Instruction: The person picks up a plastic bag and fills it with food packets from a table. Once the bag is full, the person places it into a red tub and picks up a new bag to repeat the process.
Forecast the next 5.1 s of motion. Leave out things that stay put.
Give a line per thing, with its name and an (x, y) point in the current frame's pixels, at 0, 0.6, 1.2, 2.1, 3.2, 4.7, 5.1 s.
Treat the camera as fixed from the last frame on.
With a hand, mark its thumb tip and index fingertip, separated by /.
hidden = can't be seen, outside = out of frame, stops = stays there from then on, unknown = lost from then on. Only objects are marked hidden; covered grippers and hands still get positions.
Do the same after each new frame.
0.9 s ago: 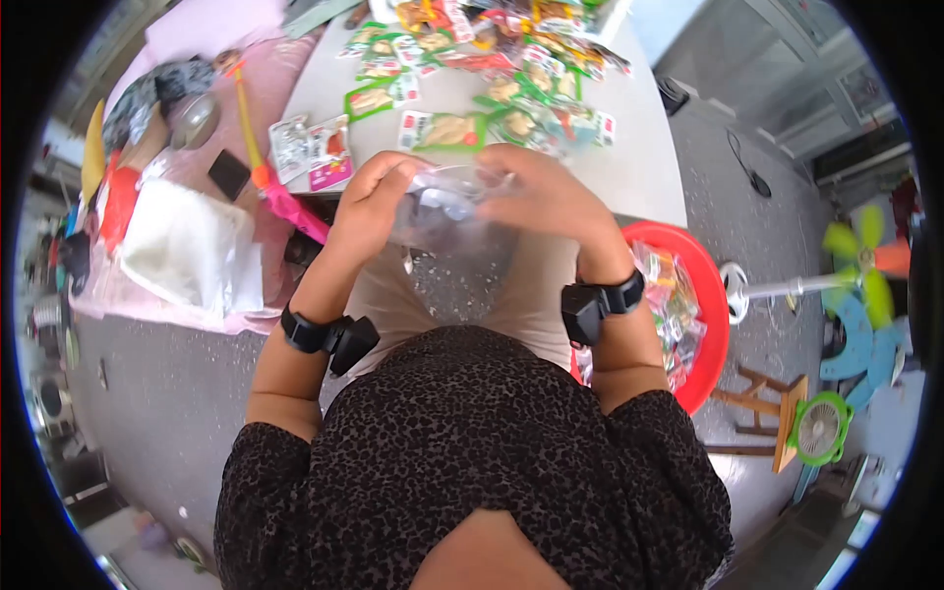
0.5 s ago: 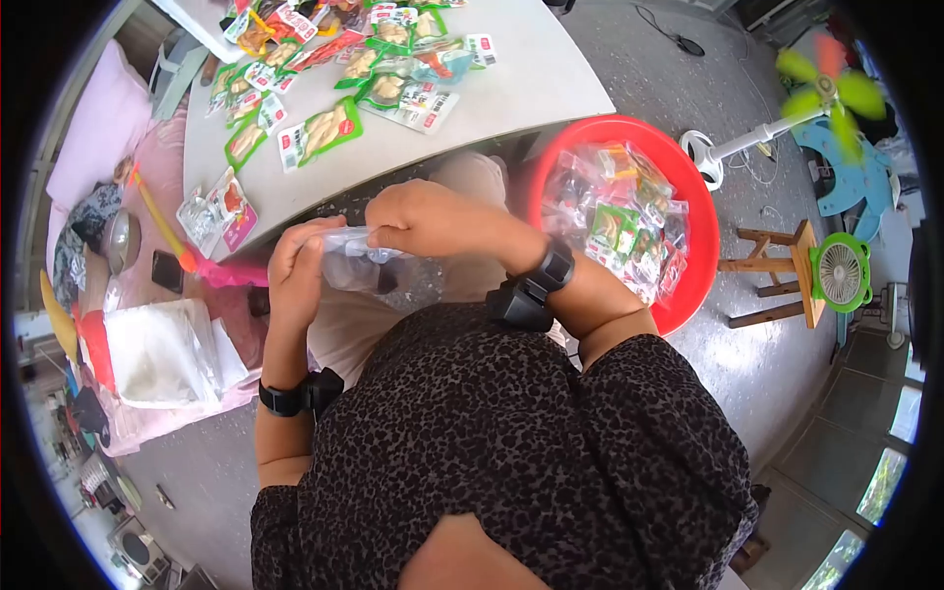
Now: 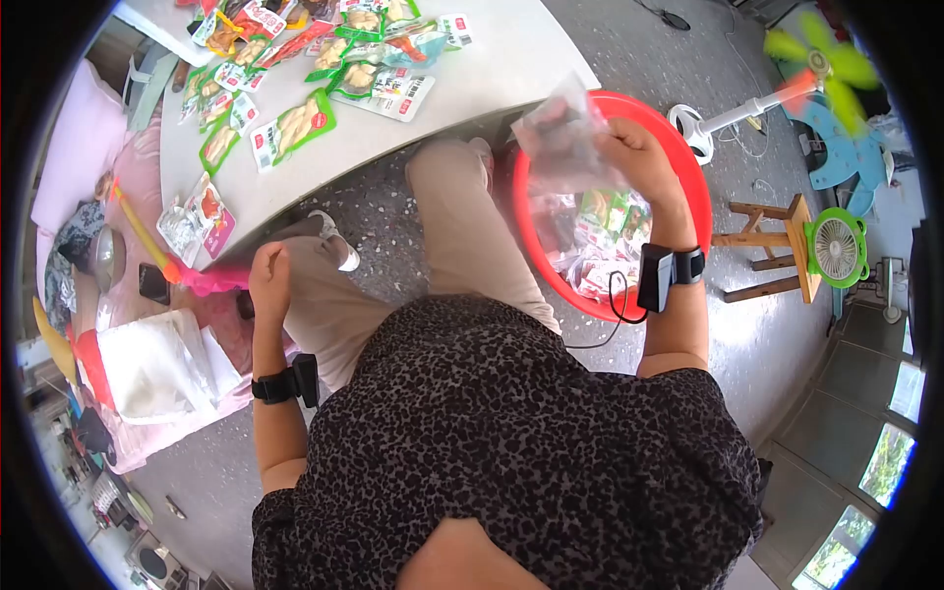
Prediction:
filled clear plastic bag: (563, 136) (602, 171) hidden hidden hidden hidden hidden
empty clear zip bag: hidden hidden hidden (146, 370) (168, 387) (249, 252) (217, 252)
left hand: (282, 253)/(281, 248) (297, 263)/(294, 255) (290, 269)/(285, 262) (168, 360)/(164, 367) (137, 371)/(147, 373) (280, 271)/(269, 253) (237, 263)/(229, 254)
right hand: (594, 143)/(599, 151) (640, 169)/(643, 173) (527, 158)/(524, 154) (411, 198)/(403, 188) (412, 197)/(404, 188) (297, 238)/(300, 242) (371, 138)/(371, 117)

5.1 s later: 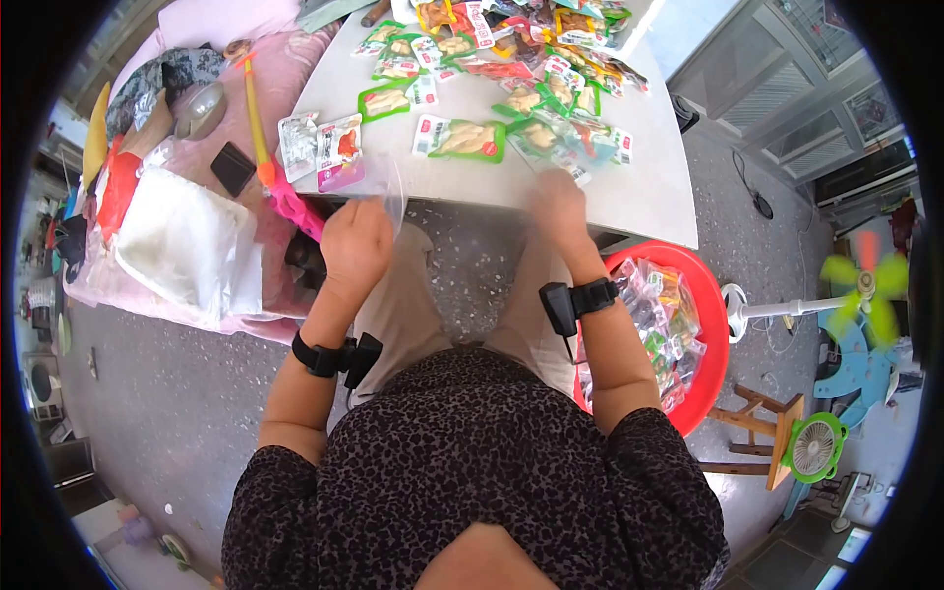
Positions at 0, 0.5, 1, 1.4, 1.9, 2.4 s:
empty clear zip bag: (369, 192) (389, 165) (403, 160) (416, 172) (422, 178) (424, 176)
pink and white food packet: (558, 161) (544, 159) (567, 169) (542, 180) (532, 208) (534, 210)
left hand: (380, 214)/(380, 202) (439, 204)/(439, 196) (455, 192)/(452, 188) (476, 189)/(472, 186) stops
right hand: (531, 194)/(540, 178) (543, 187)/(562, 159) (609, 176)/(576, 176) (580, 181)/(550, 179) (561, 211)/(556, 199) (566, 212)/(557, 194)

